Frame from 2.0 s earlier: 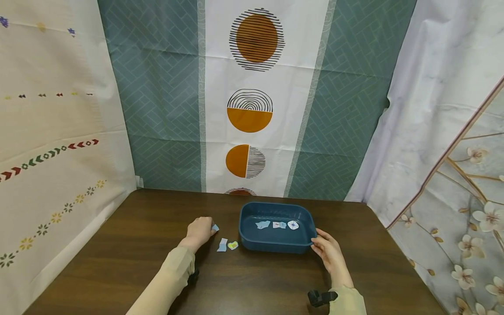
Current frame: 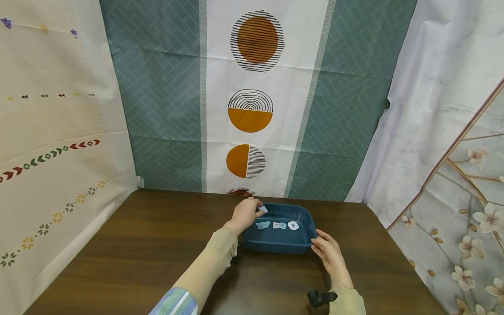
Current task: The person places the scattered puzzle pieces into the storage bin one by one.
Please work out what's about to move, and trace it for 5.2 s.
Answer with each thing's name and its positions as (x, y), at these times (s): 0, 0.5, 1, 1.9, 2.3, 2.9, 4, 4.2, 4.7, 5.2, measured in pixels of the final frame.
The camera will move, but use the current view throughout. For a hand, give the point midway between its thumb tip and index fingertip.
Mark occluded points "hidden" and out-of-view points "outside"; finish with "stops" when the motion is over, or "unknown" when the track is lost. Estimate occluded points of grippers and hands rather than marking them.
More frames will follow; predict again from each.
small light blue puzzle piece: (263, 209) (277, 215) (292, 222) (300, 237) (298, 241) stops
left hand: (261, 211) (276, 217) (289, 223) (299, 238) (298, 243) (297, 243) (293, 230) (285, 228) (259, 218) (238, 218)

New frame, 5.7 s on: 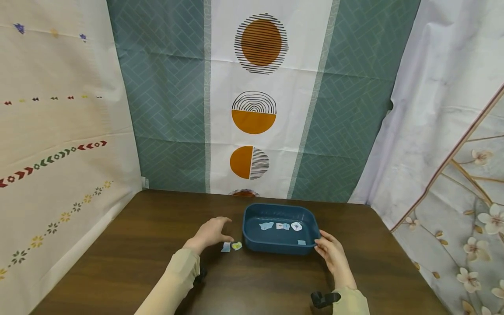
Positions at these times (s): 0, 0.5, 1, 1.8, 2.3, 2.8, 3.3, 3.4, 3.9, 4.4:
blue and white puzzle piece: (226, 247) (227, 245) (227, 245) (227, 244) (228, 237) (232, 227) (239, 216) (242, 216) (255, 218) (269, 221)
left hand: (230, 232) (226, 246) (225, 246) (224, 246) (224, 240) (229, 229) (237, 218) (239, 218) (253, 220) (267, 223)

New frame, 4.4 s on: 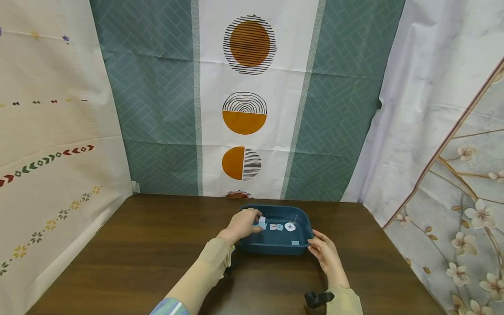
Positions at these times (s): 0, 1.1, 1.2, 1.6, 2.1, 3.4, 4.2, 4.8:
blue and white puzzle piece: (262, 222) (281, 233) (281, 234) (281, 238) stops
left hand: (260, 224) (279, 235) (280, 236) (279, 239) (278, 241) (272, 232) (245, 223) (230, 223)

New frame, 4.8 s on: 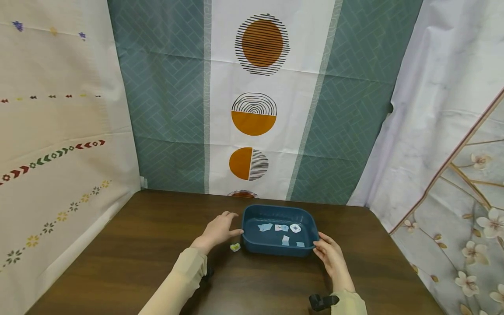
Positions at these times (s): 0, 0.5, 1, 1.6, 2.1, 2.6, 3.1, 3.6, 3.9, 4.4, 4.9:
yellow-green puzzle piece: (235, 247) (235, 247) (235, 247) (235, 248) (235, 248) (235, 247) (232, 236) (238, 221) (248, 217) (268, 218) (274, 224)
left hand: (238, 225) (235, 238) (231, 250) (230, 250) (231, 251) (231, 250) (228, 239) (234, 223) (245, 220) (264, 221) (271, 227)

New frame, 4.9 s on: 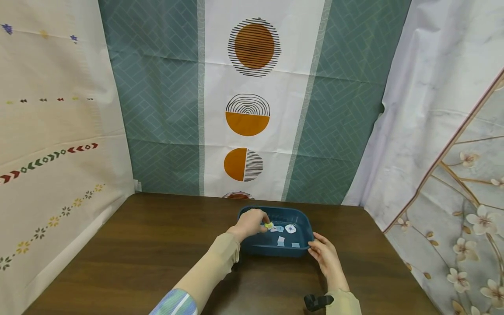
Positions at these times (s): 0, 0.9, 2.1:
yellow-green puzzle piece: (269, 225) (270, 236) (269, 241)
left hand: (266, 228) (268, 239) (266, 240)

